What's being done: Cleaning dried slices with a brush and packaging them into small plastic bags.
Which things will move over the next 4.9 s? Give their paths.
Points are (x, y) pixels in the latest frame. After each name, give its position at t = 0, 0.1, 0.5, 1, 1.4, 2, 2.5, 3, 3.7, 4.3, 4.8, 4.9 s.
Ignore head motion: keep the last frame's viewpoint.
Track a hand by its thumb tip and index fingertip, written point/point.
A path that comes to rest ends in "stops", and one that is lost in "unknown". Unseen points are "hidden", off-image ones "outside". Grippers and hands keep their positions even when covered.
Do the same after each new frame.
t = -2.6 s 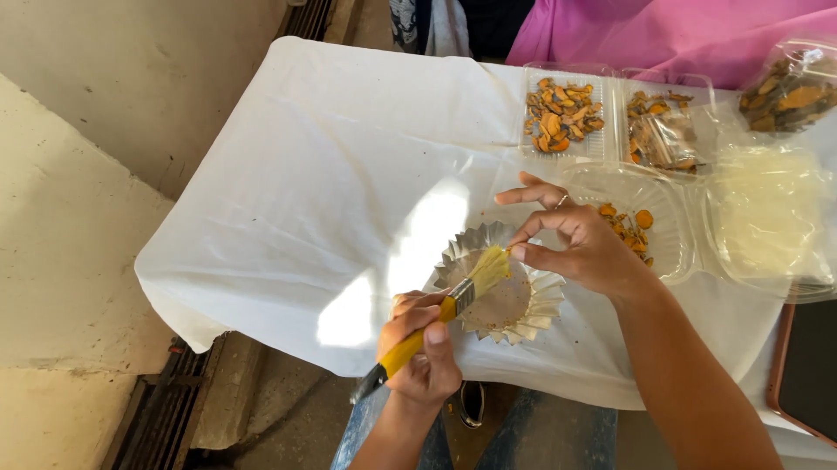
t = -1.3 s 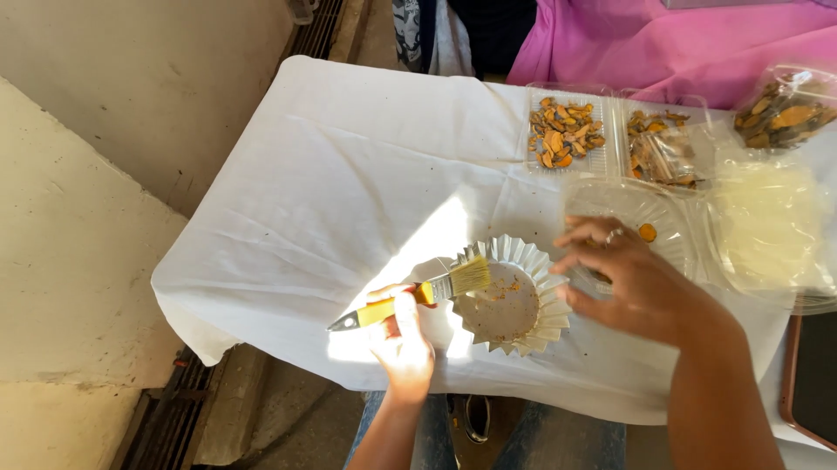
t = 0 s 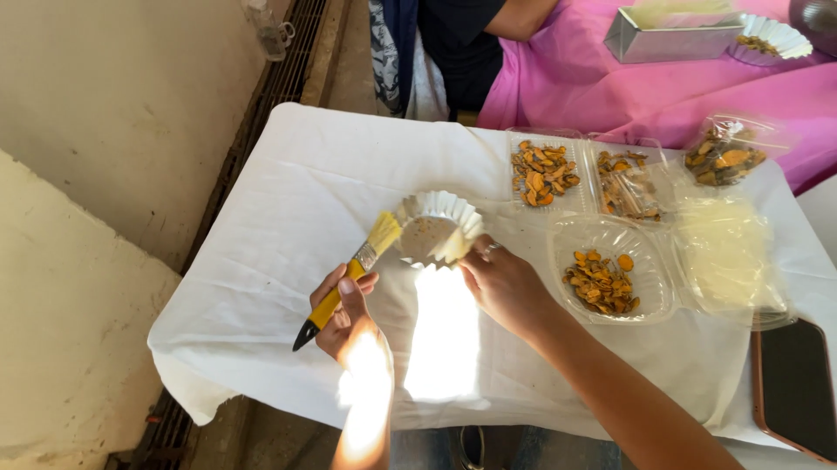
yellow-handled brush: (349, 278) (352, 259) (376, 236) (392, 237) (379, 232) (387, 236) (413, 233) (464, 214) stops
fluted metal tin: (435, 231) (419, 219) (388, 200) stops
hinged rectangular plastic tray of slices: (588, 176) (588, 176) (588, 176) (584, 181) (555, 181) (536, 180) (506, 182) stops
left hand: (347, 278)/(345, 268) (355, 258)/(350, 247) (380, 247)/(377, 229) (404, 247)/(400, 228) (393, 241)/(386, 218) (399, 247)/(391, 226) (431, 250)/(424, 225) (506, 269)/(475, 216) (495, 246)/(495, 240) (498, 240)/(494, 229) stops
right hand: (466, 263)/(465, 265) (457, 253)/(451, 250) (504, 215)/(505, 209) (519, 223)/(521, 225) (504, 232)/(496, 230) (498, 231)/(491, 233) (460, 248)/(457, 249) (671, 316)/(661, 298) (564, 224)/(562, 219) (541, 321)/(536, 312) (624, 282)/(628, 279) (616, 267)/(624, 260)

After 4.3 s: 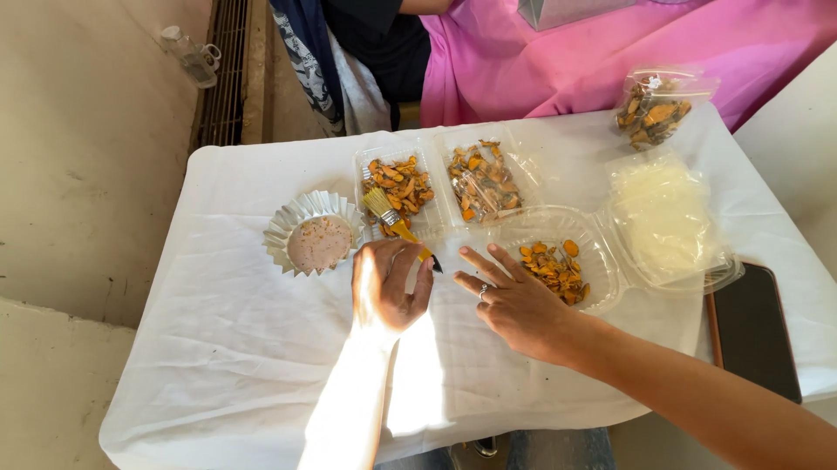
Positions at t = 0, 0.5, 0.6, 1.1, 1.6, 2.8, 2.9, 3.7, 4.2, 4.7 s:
small clear zip bag: (497, 181) (497, 181) (497, 181) (499, 180) (520, 174) (632, 380) (640, 389) (586, 392) (587, 400) (640, 373)
left hand: (428, 257)/(422, 246) (423, 256)/(415, 245) (423, 256)/(415, 245) (415, 256)/(409, 244) (423, 251)/(414, 232) (579, 366)/(578, 378) (581, 381)/(579, 386) (547, 370)/(546, 380) (552, 374)/(555, 360) (590, 362)/(565, 332)
right hand: (499, 318)/(493, 310) (567, 266)/(571, 262) (557, 253)/(564, 243) (536, 175)/(547, 169) (577, 173)/(578, 187) (543, 412)/(610, 317) (547, 431)/(612, 326) (528, 412)/(557, 339) (536, 423)/(556, 344) (562, 397)/(593, 335)

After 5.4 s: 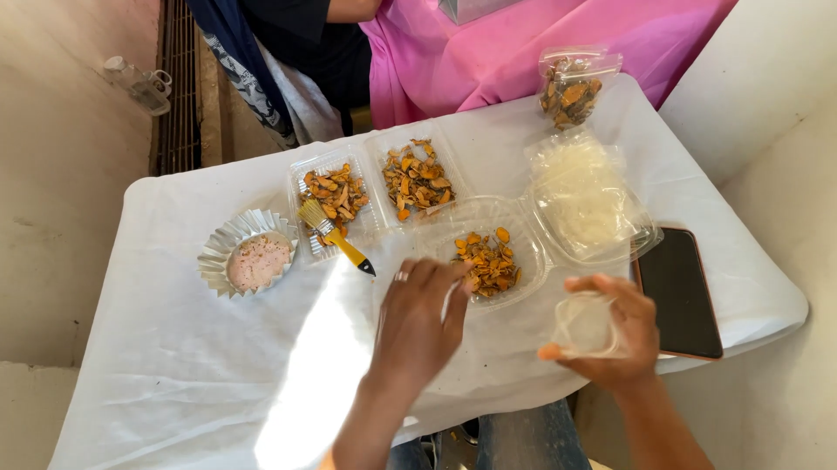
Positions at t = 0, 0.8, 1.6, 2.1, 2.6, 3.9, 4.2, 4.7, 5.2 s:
small clear zip bag: (587, 326) (538, 215) (507, 219) (508, 222) (554, 205) (517, 222) (519, 220) (536, 214) (535, 215)
left hand: (470, 291)/(470, 270) (476, 272)/(469, 258) (479, 220)/(487, 205) (499, 195)/(502, 189) (488, 277)/(492, 262) (505, 216)/(505, 216) (500, 189)/(506, 187) (451, 262)/(474, 241) (450, 265)/(460, 241)
right hand: (541, 358)/(598, 276) (495, 240)/(545, 168) (474, 249)/(514, 178) (475, 250)/(520, 174) (512, 228)/(583, 154) (484, 251)/(538, 175) (489, 245)/(544, 171) (497, 237)/(563, 166) (495, 239)/(561, 166)

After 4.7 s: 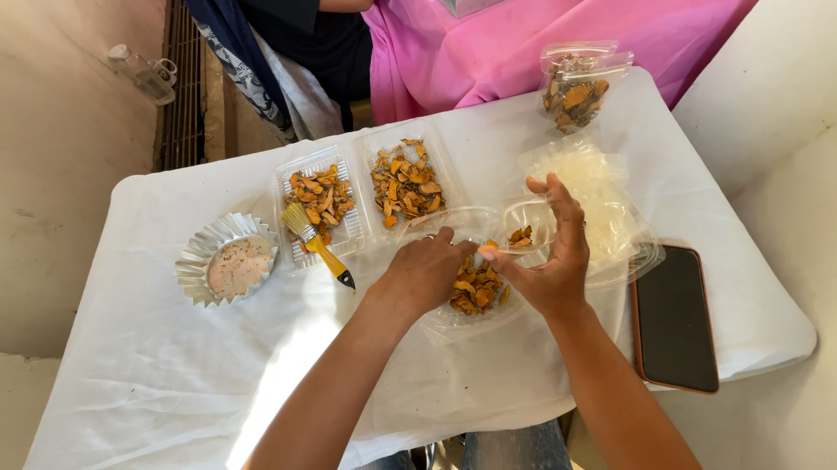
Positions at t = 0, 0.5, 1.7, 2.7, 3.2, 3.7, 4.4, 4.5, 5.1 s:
small clear zip bag: (524, 230) (523, 230) (499, 239) (530, 225) (528, 225) (524, 229) (514, 234) (511, 236) (506, 237)
pinch of dried orange slices: hidden hidden hidden hidden hidden hidden (435, 226) (453, 208) hidden
left hand: (436, 274)/(463, 251) (436, 276)/(448, 249) (473, 220)/(469, 211) (458, 241)/(454, 228) (468, 314)/(471, 279) (486, 306)/(476, 281) (450, 249)/(443, 243) (469, 232)/(459, 225) (498, 232)/(496, 208)
right hand: (482, 252)/(554, 178) (479, 254)/(553, 178) (462, 268)/(522, 189) (485, 248)/(553, 173) (484, 250)/(557, 174) (480, 255)/(552, 179) (472, 264)/(541, 183) (469, 266)/(537, 184) (468, 258)/(531, 189)

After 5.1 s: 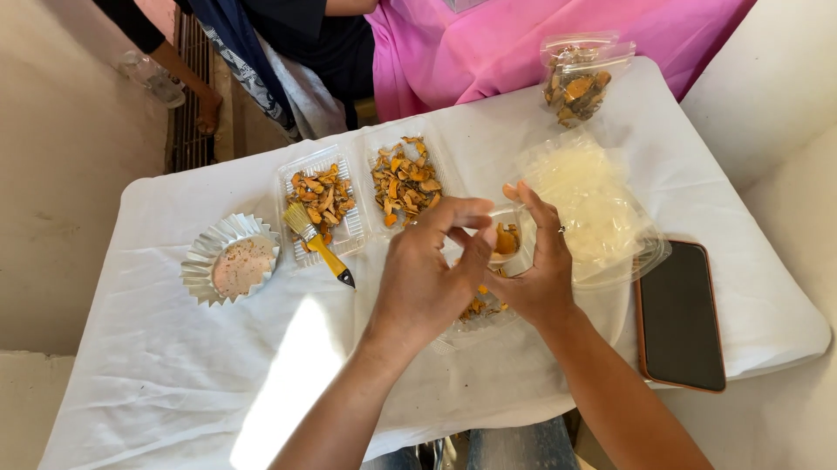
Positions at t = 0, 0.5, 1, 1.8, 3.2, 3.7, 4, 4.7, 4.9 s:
small clear zip bag: (504, 236) (500, 237) (470, 233) (464, 245) (462, 231) (467, 226) (464, 237) (447, 230) (447, 208)
left hand: (491, 232)/(489, 207) (494, 279)/(470, 229) (435, 228)/(437, 196) (429, 225)/(436, 216) (426, 234)/(441, 213) (436, 253)/(455, 212) (419, 268)/(465, 219) (399, 270)/(453, 220) (429, 252)/(456, 222)
right hand: (466, 257)/(528, 187) (470, 273)/(528, 183) (496, 245)/(485, 223) (511, 237)/(486, 202) (505, 247)/(504, 182) (514, 222)/(503, 230) (515, 223)/(506, 227) (504, 245)/(487, 210) (471, 277)/(519, 175)

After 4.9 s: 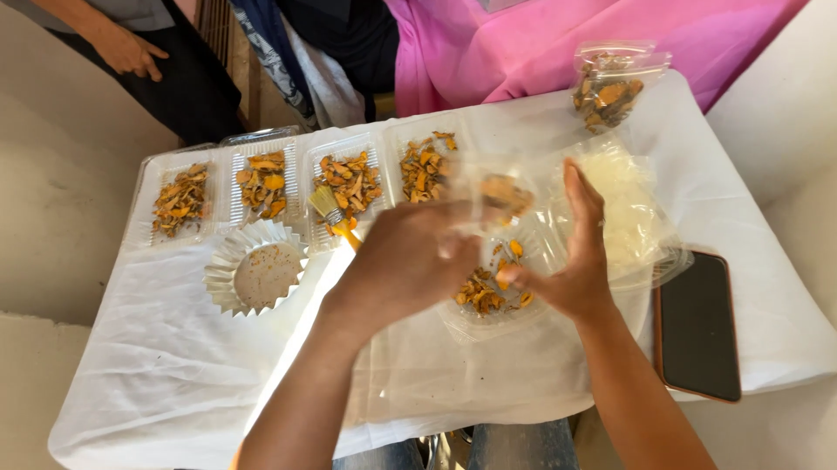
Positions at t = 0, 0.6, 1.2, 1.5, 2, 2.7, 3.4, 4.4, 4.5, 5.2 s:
small clear zip bag: (494, 200) (586, 234) (554, 242) (549, 239) (543, 243) (535, 235) (521, 241) (506, 247) (505, 246) (517, 245)
pinch of dried orange slices: hidden hidden hidden hidden hidden (477, 239) (505, 243) (495, 251) (483, 231) hidden
left hand: (476, 241)/(499, 215) (488, 263)/(484, 231) (482, 289)/(483, 267) (489, 300)/(482, 265) (472, 296)/(482, 271) (459, 240)/(470, 225) (462, 258)/(489, 242) (484, 220)/(507, 205) (469, 204)/(490, 185) (492, 226)/(506, 218)
right hand: (508, 270)/(563, 175) (523, 271)/(628, 181) (505, 264)/(587, 200) (502, 263)/(580, 197) (497, 274)/(574, 197) (496, 261)/(561, 198) (504, 267)/(534, 199) (485, 282)/(521, 201) stops

